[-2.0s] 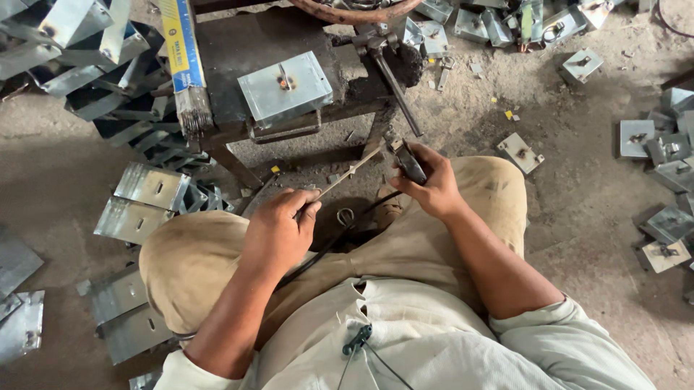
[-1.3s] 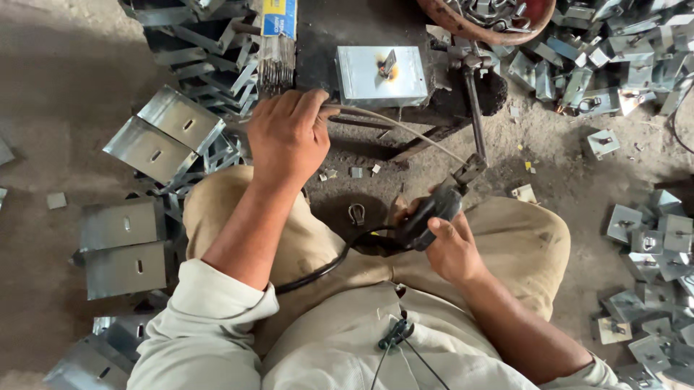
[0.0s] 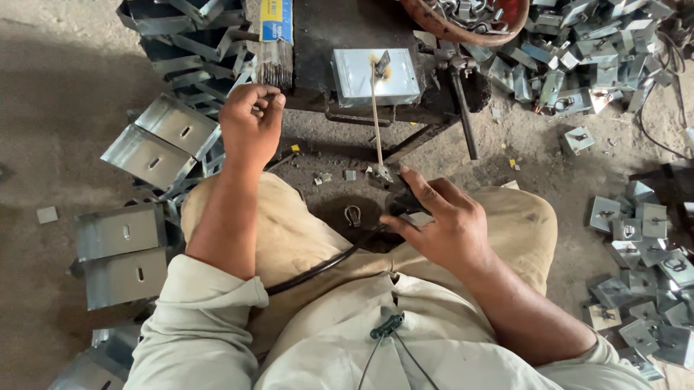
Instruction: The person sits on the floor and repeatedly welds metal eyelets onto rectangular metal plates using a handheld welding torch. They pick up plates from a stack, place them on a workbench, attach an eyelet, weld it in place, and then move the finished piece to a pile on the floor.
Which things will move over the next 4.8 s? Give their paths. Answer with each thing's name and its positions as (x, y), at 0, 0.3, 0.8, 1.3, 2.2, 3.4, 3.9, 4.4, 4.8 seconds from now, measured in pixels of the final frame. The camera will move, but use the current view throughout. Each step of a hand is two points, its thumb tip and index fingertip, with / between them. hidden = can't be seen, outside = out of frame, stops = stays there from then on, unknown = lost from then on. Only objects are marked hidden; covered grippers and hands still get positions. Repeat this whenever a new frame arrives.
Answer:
black welding electrode holder: (403, 198) (406, 200) (404, 193) (401, 190) (405, 189) (396, 183) (400, 188) (400, 187) (526, 151)
left hand: (282, 97)/(276, 93) (281, 100)/(275, 96) (280, 102)/(275, 99) (278, 103)/(273, 100) (279, 101)/(274, 99) (264, 96)/(263, 97) (267, 101)/(263, 100) (270, 99)/(267, 100) (265, 100)/(261, 97)
right hand: (388, 219)/(404, 165) (388, 219)/(405, 166) (387, 216)/(405, 160) (386, 215)/(402, 159) (389, 212)/(408, 158) (379, 210)/(397, 156) (380, 211)/(401, 158) (385, 212)/(402, 160) (490, 165)/(527, 137)

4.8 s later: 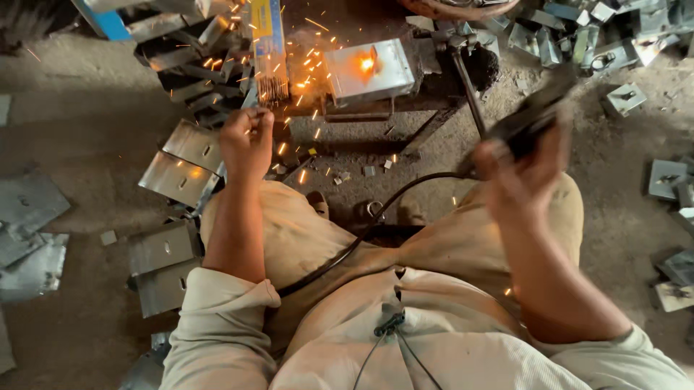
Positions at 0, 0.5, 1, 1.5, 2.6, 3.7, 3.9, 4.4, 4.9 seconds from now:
black welding electrode holder: (523, 122) (561, 205) (530, 258) (512, 245) hidden hidden hidden hidden hidden
metal plate with scorched eyelet tab: (369, 71) (369, 71) (368, 84) (447, 127) outside hidden hidden hidden hidden
slotted rectangular metal plate: hidden hidden hidden hidden hidden (165, 267) (170, 263) (352, 90) (368, 85)
left hand: (268, 115)/(265, 113) (302, 125)/(277, 76) (317, 121)/(321, 75) (406, 135)/(442, 91) unknown
right hand: (488, 143)/(529, 105) (575, 206)/(555, 204) (532, 251)/(520, 244) (539, 249)/(534, 259) (479, 135)/(480, 130) (395, 120)/(398, 118) (410, 108)/(412, 104) (443, 83)/(443, 82) (398, 119)/(399, 110)

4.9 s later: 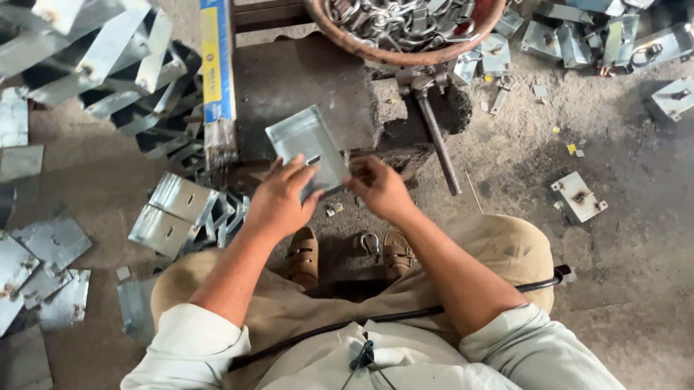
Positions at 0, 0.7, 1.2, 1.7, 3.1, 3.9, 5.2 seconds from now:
slotted rectangular metal plate: (308, 149) (319, 175) (319, 175) (319, 175) (319, 175) (289, 144) (296, 120)
metal ring eyelet: hidden (352, 5) (360, 94) (292, 144) (313, 127) hidden (302, 107)
metal-handled hammer: (433, 128) (433, 128) (433, 128) (418, 118) (339, 187) (409, 149) (405, 160)
left hand: (322, 190)/(316, 167) (374, 42)/(365, 33) (355, 82)/(353, 86) (289, 123)/(290, 125) (319, 123)/(317, 120) (279, 121)/(271, 131) (303, 106)/(298, 100)
right hand: (347, 181)/(353, 166) (364, 178)/(369, 162) (381, 150)/(403, 121) (409, 153)/(426, 135) (401, 223)/(409, 202) (446, 178)/(454, 159) (565, 284)/(548, 277)

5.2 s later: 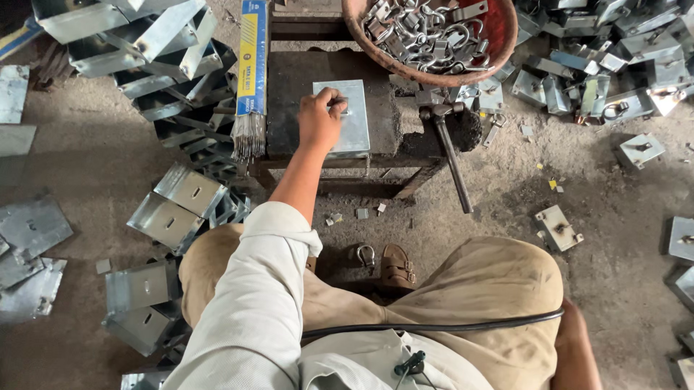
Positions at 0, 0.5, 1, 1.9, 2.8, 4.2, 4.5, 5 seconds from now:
black welding electrode holder: hidden (647, 220) (502, 200) (477, 203) (474, 200) (481, 190) (474, 188) (489, 194)
thin welding rod: hidden hidden (459, 118) (418, 134) (422, 137) (461, 112) (448, 105) (479, 92)
slotted rectangular metal plate: (344, 116) (344, 116) (344, 116) (344, 116) (344, 116) (344, 116) (337, 121) (323, 131)
metal ring eyelet: (340, 106) (341, 104) (337, 103) (338, 103) (337, 100) (332, 108) (331, 104) (315, 116)
left hand: (341, 106)/(338, 100) (342, 102)/(332, 97) (333, 100)/(331, 95) (333, 99)/(333, 96) (333, 97)/(331, 95) (333, 131)/(299, 118) (365, 151)/(312, 124) (280, 169)/(339, 157)
right hand: (557, 290)/(541, 285) (685, 221)/(663, 210) (474, 206)/(506, 185) (448, 210)/(476, 182) (443, 210)/(471, 181) (475, 184)/(491, 163) (474, 183)/(484, 167) (501, 185)/(499, 169)

